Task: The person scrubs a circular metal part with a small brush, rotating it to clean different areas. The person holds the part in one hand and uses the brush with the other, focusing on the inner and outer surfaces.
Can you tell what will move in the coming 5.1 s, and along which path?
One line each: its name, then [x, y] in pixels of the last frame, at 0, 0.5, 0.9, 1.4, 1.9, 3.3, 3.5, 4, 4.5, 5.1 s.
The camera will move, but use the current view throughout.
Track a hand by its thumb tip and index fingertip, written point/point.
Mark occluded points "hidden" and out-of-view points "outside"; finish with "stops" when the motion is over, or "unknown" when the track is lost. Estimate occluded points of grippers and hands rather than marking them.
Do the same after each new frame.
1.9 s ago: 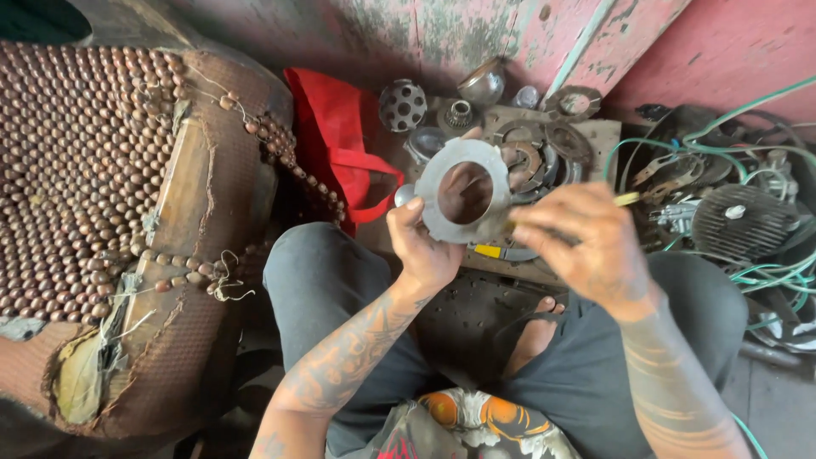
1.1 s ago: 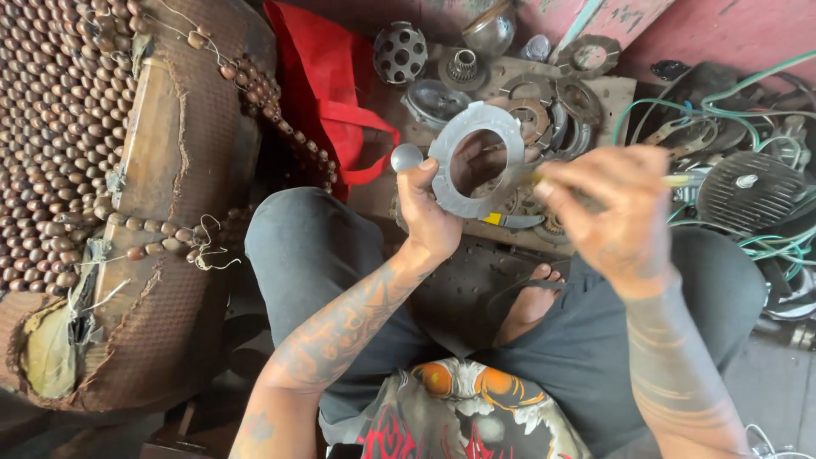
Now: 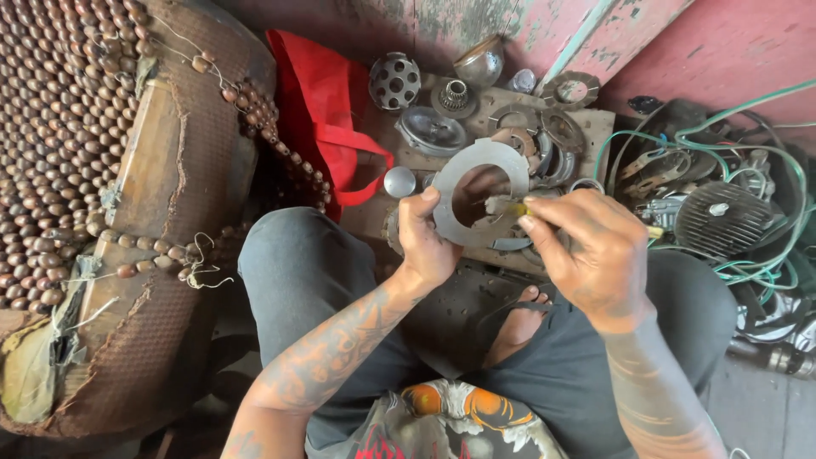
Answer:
notched metal ring plate: [481, 194] [494, 211] [495, 214] [494, 213] [505, 221] [511, 238] [509, 232] [507, 231] [508, 237] [518, 231]
small yellow-handled brush: [574, 219] [600, 208] [588, 219] [610, 210] [590, 222] [588, 205] [574, 232] [561, 226] [565, 205] [609, 183]
left hand: [436, 185]/[483, 197] [453, 209]/[472, 233] [453, 209]/[479, 222] [456, 206]/[503, 193] [475, 215]/[521, 199] [481, 193]/[559, 206] [500, 186]/[576, 208] [497, 183]/[563, 213] [493, 187]/[557, 204] [500, 184]/[568, 225]
right hand: [523, 211]/[520, 206] [561, 188]/[558, 184] [541, 207]/[541, 203] [565, 190]/[567, 187] [541, 200]/[539, 197] [539, 195]/[536, 190] [510, 223]/[503, 225] [505, 230]/[501, 215] [505, 230]/[499, 218] [554, 193]/[549, 183]

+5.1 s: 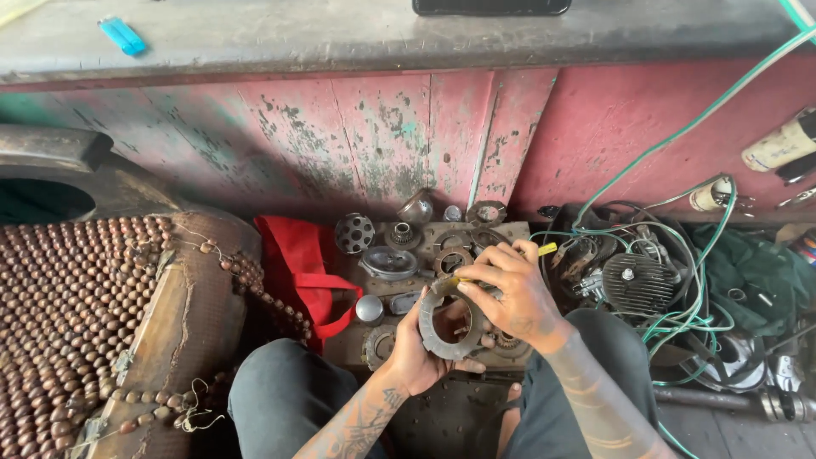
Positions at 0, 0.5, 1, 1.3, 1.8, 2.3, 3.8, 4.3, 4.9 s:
notched metal ring plate: [451, 319] [457, 326] [454, 325] [455, 323] [457, 322] [454, 326] [464, 321] [466, 311] [468, 312]
small yellow-handled brush: [495, 268] [494, 276] [489, 275] [497, 270] [495, 272] [486, 279] [478, 294] stops
left hand: [428, 286]/[487, 306] [435, 293]/[487, 303] [430, 292]/[487, 300] [431, 290]/[488, 304] [427, 283]/[487, 302] [432, 283]/[483, 310] [444, 283]/[472, 310] [451, 273]/[480, 308] [444, 276]/[475, 301]
right hand: [462, 282]/[457, 277] [451, 299]/[450, 292] [452, 294]/[453, 292] [460, 287]/[459, 281] [458, 290]/[455, 284] [449, 300]/[445, 297] [450, 309]/[449, 307] unknown

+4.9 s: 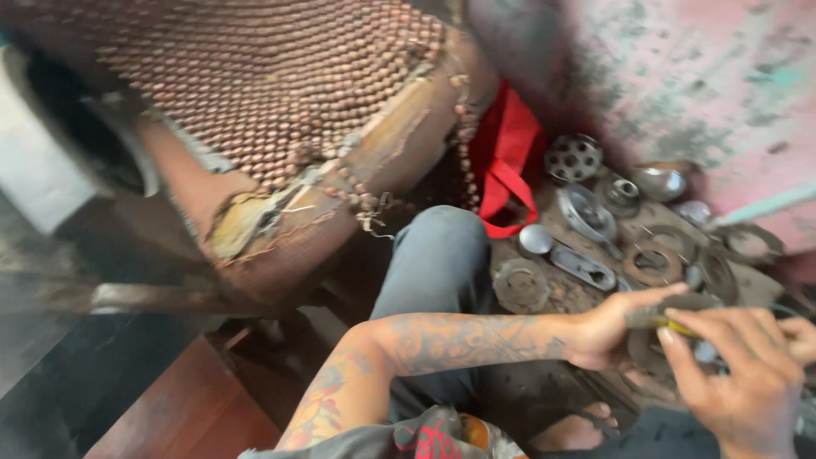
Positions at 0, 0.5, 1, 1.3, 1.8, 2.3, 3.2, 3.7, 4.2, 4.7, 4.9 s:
notched metal ring plate: [676, 338] [668, 341] [665, 338] [665, 336] [668, 343] [665, 342] [670, 340] [664, 349] [665, 330] [668, 333] [658, 333]
small yellow-handled brush: [727, 337] [757, 338] [756, 343] [748, 342] [757, 342] [771, 349] outside outside outside [800, 351] [788, 344]
left hand: [681, 284]/[698, 337] [679, 287]/[708, 344] [678, 289]/[711, 353] [686, 287]/[711, 349] [684, 294]/[715, 355] [679, 292]/[715, 350] [674, 289]/[712, 344] [667, 289]/[731, 341] [661, 266]/[708, 316] [673, 266]/[716, 310] [658, 275]/[694, 315]
right hand: [684, 318]/[685, 316] [695, 323]/[695, 323] [698, 326]/[699, 324] [687, 324]/[689, 322] [690, 321]/[694, 321] [710, 321]/[707, 320] [751, 320]/[746, 318] [765, 333]/[769, 326] [732, 312]/[741, 312] [709, 318]/[714, 316] [695, 313]/[698, 316]

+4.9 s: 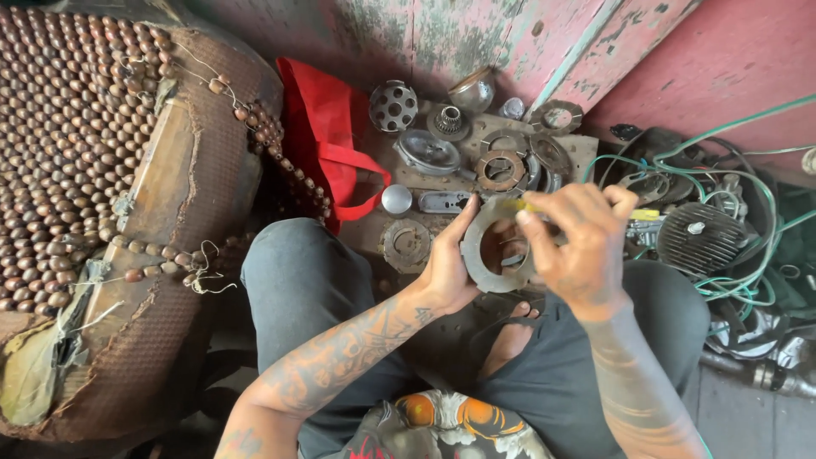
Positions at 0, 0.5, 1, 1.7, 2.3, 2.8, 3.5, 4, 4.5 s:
notched metal ring plate: [500, 244] [498, 243] [472, 196] [507, 190] [485, 181] [489, 181] [497, 227] [508, 226] [509, 224]
small yellow-handled brush: [576, 209] [577, 208] [576, 188] [562, 171] [566, 221] [543, 237] [557, 229] [564, 232] [562, 240]
left hand: [476, 193]/[519, 212] [477, 197]/[515, 214] [443, 162]/[477, 178] [465, 187]/[493, 180] [439, 190]/[464, 190] [445, 183]/[476, 196] [465, 190]/[522, 201] [488, 196]/[555, 192] [479, 196]/[538, 179]
right hand: [507, 218]/[512, 219] [506, 219]/[507, 223] [580, 200]/[580, 173] [567, 183]/[570, 168] [518, 219]/[525, 215] [505, 232]/[515, 231] [516, 218]/[523, 214] [536, 205]/[540, 209] [527, 206]/[530, 209]

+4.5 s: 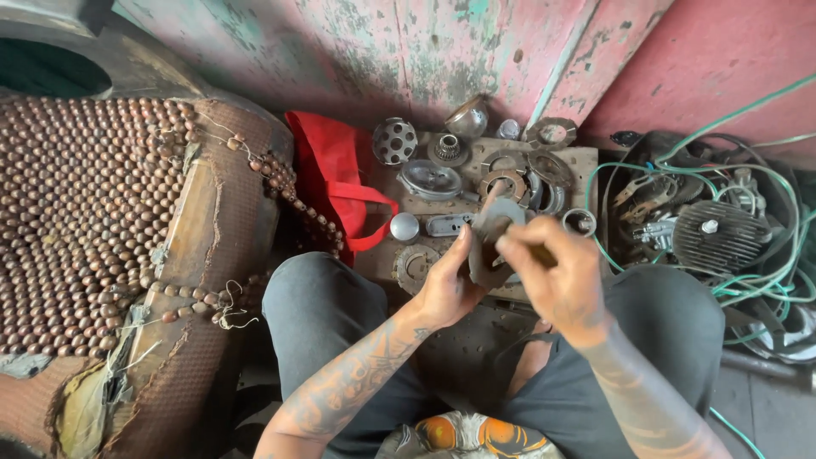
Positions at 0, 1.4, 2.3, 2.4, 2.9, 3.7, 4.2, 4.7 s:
notched metal ring plate: [495, 241] [503, 243] [484, 234] [490, 232] [492, 240] [496, 238] [484, 238] [469, 240]
small yellow-handled brush: [546, 251] [555, 219] [523, 249] [549, 226] [557, 224] [554, 230] stops
left hand: [462, 218]/[519, 197] [465, 216]/[523, 207] [451, 200]/[497, 211] [453, 194]/[504, 208] [464, 199]/[505, 217] [464, 201]/[504, 217] [452, 202]/[491, 214] [436, 214]/[474, 217]
right hand: [509, 223]/[513, 225] [516, 216]/[518, 226] [484, 234]/[486, 241] [496, 221]/[500, 233] [500, 218]/[506, 235] [507, 216]/[510, 225] [498, 219]/[503, 227] [506, 221]/[510, 225]

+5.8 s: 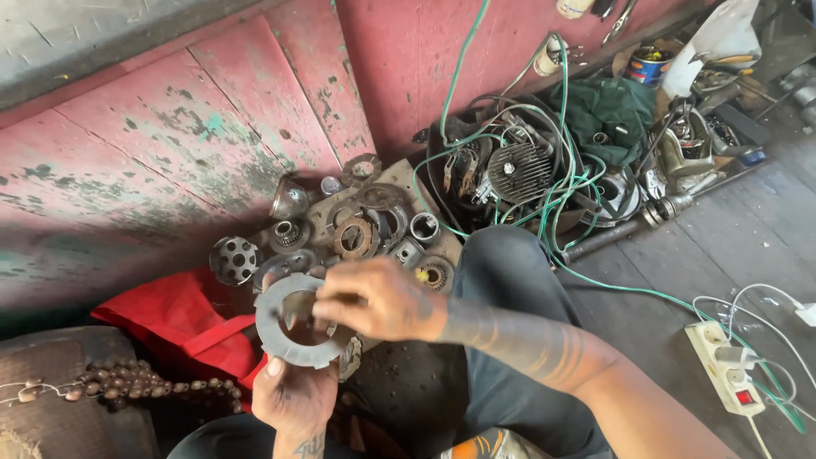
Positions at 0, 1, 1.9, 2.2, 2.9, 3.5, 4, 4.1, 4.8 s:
notched metal ring plate: [303, 320] [319, 318] [337, 331] [331, 317] [324, 320] [329, 328] stops
left hand: [278, 357]/[273, 278] [304, 354]/[299, 282] [297, 331]/[333, 294] [292, 329]/[334, 291] [271, 324]/[340, 308] [288, 325]/[351, 314] [289, 323]/[353, 308] [286, 322]/[341, 299] [288, 329]/[342, 298]
right hand: [315, 311]/[324, 308] [320, 305]/[328, 303] [317, 314]/[317, 311] [319, 307]/[329, 307] [313, 320]/[332, 322] [316, 311]/[333, 309] [318, 311]/[341, 311] [319, 315]/[336, 312] [323, 308]/[345, 309]

